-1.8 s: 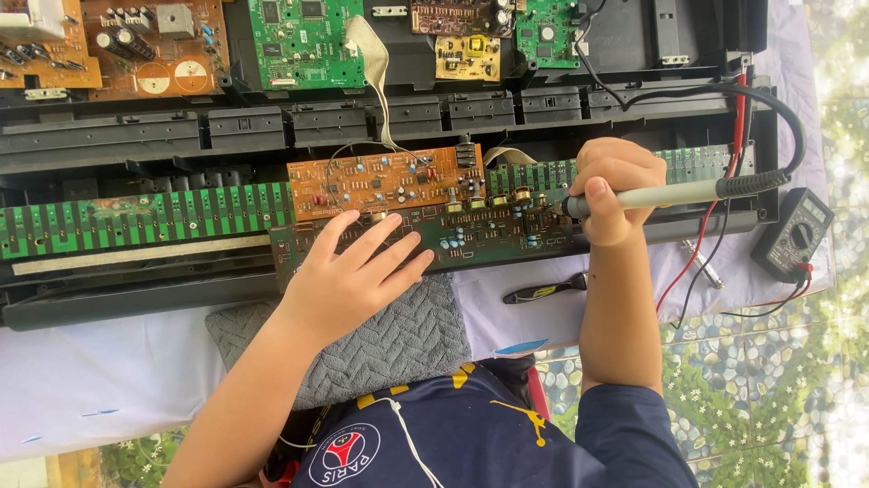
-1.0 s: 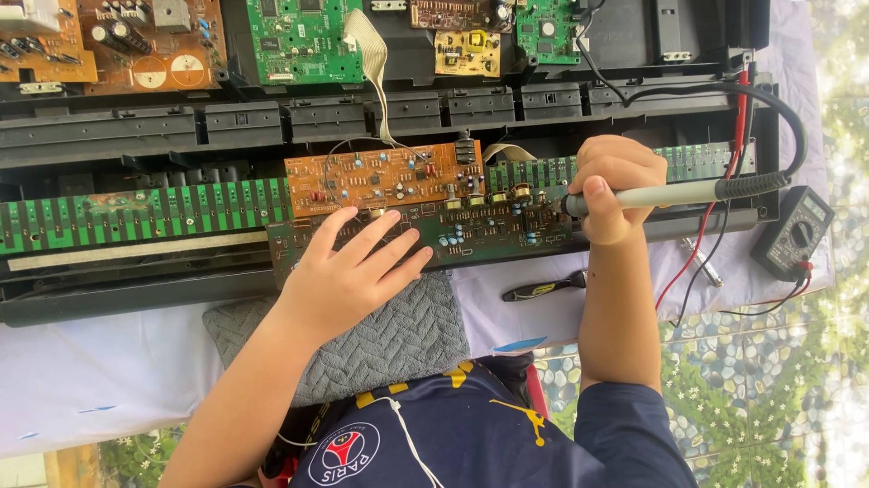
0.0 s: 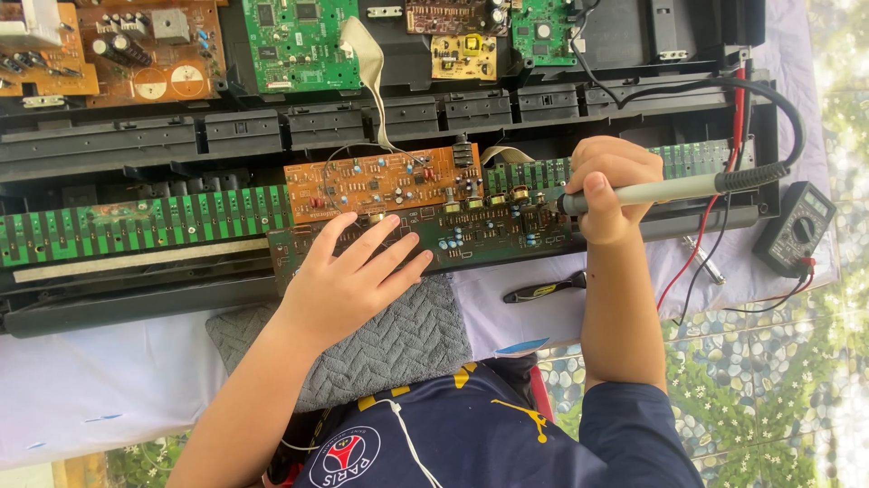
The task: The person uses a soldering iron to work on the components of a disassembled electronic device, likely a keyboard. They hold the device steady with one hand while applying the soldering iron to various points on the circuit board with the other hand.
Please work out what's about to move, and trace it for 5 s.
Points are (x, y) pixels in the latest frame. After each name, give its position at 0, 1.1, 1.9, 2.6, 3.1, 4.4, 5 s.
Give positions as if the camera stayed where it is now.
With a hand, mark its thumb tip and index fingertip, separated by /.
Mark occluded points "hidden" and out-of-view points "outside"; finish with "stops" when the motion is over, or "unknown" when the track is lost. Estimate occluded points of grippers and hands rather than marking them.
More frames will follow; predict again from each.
grey soldering iron: (660, 191) (665, 193) (606, 202) (646, 190) (632, 208) (640, 190) (613, 198)
right hand: (591, 167)/(574, 198) (594, 169)/(575, 198) (524, 193)/(519, 205) (576, 164)/(560, 198) (566, 187)/(543, 207) (592, 178)/(557, 198) (550, 182)/(530, 204)

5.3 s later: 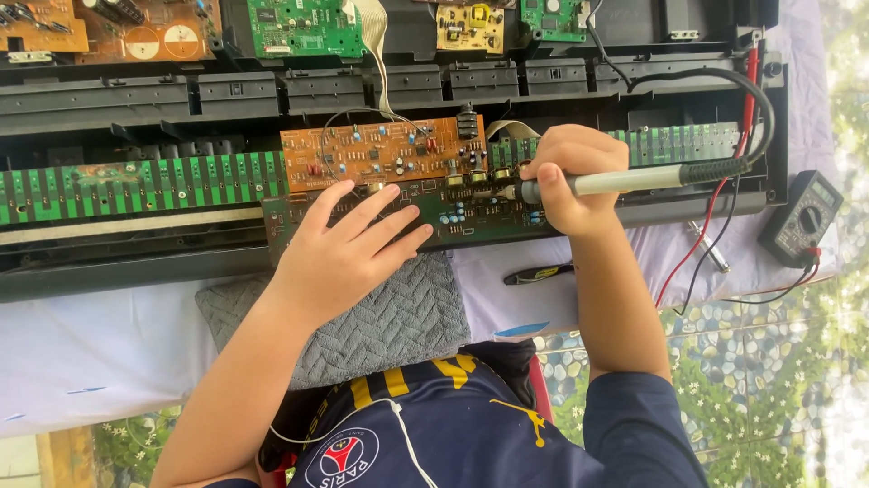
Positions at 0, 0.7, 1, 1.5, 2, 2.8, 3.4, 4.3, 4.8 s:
grey soldering iron: (618, 182) (613, 189) (614, 191) (606, 176) (618, 151) (639, 154) (633, 160) (629, 153) (605, 165)
right hand: (542, 157)/(529, 183) (542, 163)/(530, 185) (543, 166)/(532, 186) (513, 196)/(536, 164) (538, 150)/(534, 165) (565, 137)/(562, 169) (555, 145)/(554, 170) (554, 146)/(547, 169) (525, 155)/(522, 176)

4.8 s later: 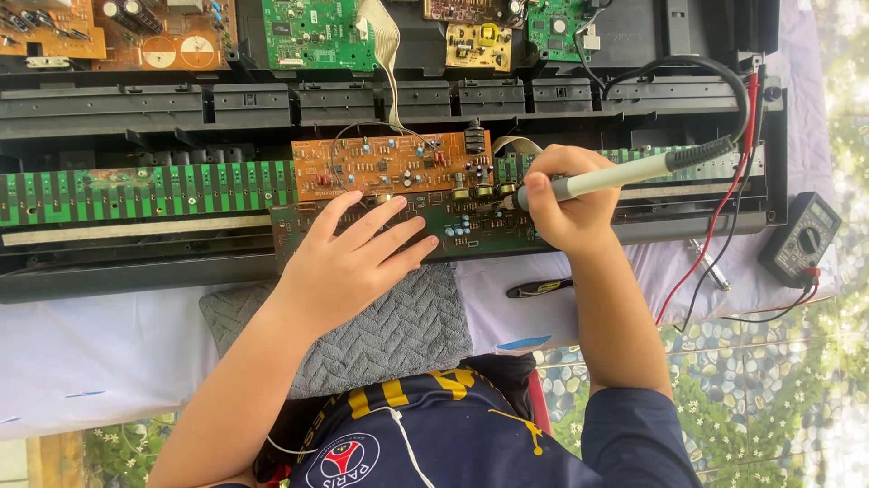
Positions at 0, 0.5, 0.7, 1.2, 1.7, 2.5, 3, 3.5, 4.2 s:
grey soldering iron: (608, 178) (630, 171) (616, 175) (636, 168) (625, 169) (616, 172) (617, 176) (619, 172) (610, 172)
right hand: (530, 167)/(527, 187) (554, 159)/(543, 181) (542, 163)/(534, 187) (562, 155)/(554, 180) (551, 155)/(541, 180) (540, 162)/(535, 185) (537, 166)/(532, 188) (541, 162)/(533, 183) (528, 162)/(524, 186)

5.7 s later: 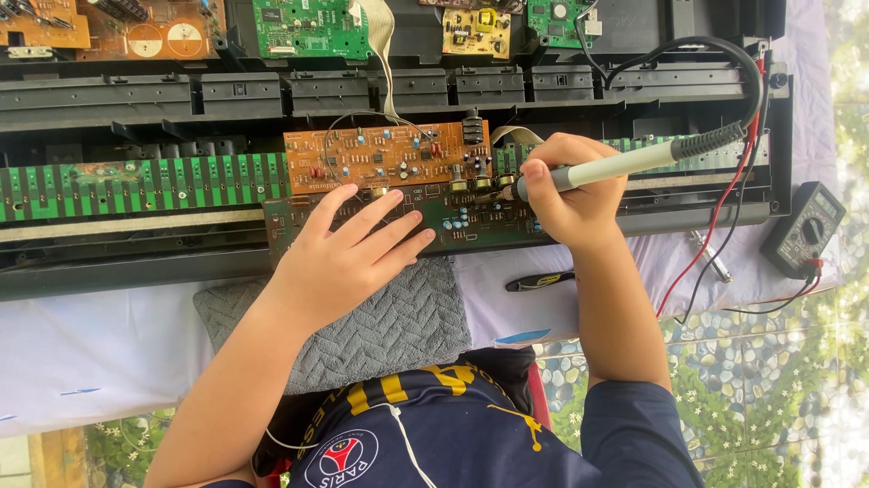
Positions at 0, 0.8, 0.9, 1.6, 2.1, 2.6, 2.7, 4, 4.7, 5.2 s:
grey soldering iron: (611, 165) (626, 165) (627, 164) (641, 171) (621, 149) (612, 162) (611, 163) (625, 155) (616, 167) (613, 162)
right hand: (529, 155)/(525, 176) (549, 150)/(541, 180) (552, 149)/(545, 178) (555, 154)/(549, 182) (549, 144)/(542, 175) (535, 153)/(528, 181) (536, 152)/(529, 180) (551, 151)/(542, 180) (531, 156)/(530, 180) (540, 153)/(535, 180)

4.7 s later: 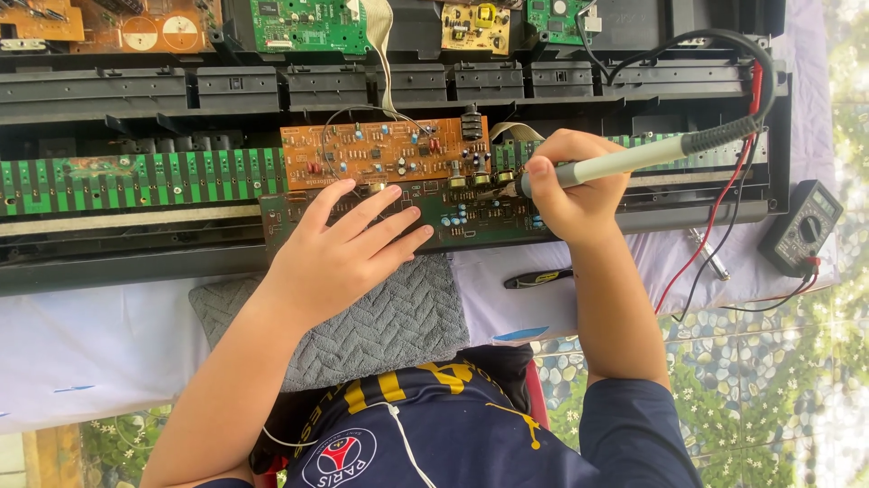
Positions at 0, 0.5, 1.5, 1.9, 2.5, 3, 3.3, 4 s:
grey soldering iron: (618, 161) (615, 157) (616, 151) (617, 151) (613, 154) (628, 142) (674, 150) (689, 146)
right hand: (532, 150)/(530, 175) (540, 147)/(535, 176) (540, 145)/(533, 173) (541, 145)/(533, 173) (535, 147)/(529, 176) (550, 138)/(540, 164) (607, 134)/(586, 158) (624, 128)/(608, 159)

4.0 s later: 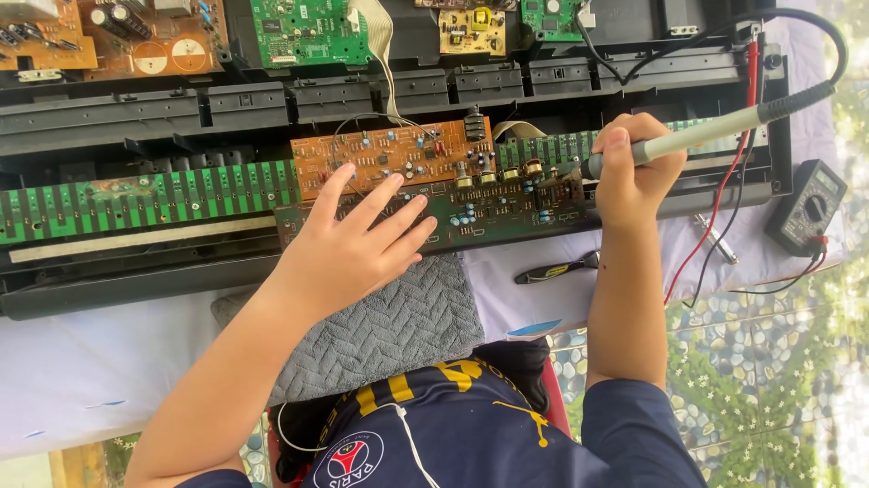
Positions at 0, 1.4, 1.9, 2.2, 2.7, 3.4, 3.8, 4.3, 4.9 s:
grey soldering iron: (683, 138) (675, 116) (679, 116) (686, 121) (719, 122) (704, 126) (687, 125) (683, 116) (674, 93)
right hand: (618, 125)/(605, 156) (612, 126)/(605, 139) (617, 124)/(611, 143) (621, 130)/(614, 146) (655, 122)/(644, 142) (649, 110)/(630, 149) (637, 110)/(620, 150) (629, 114)/(618, 130) (631, 108)/(598, 129)

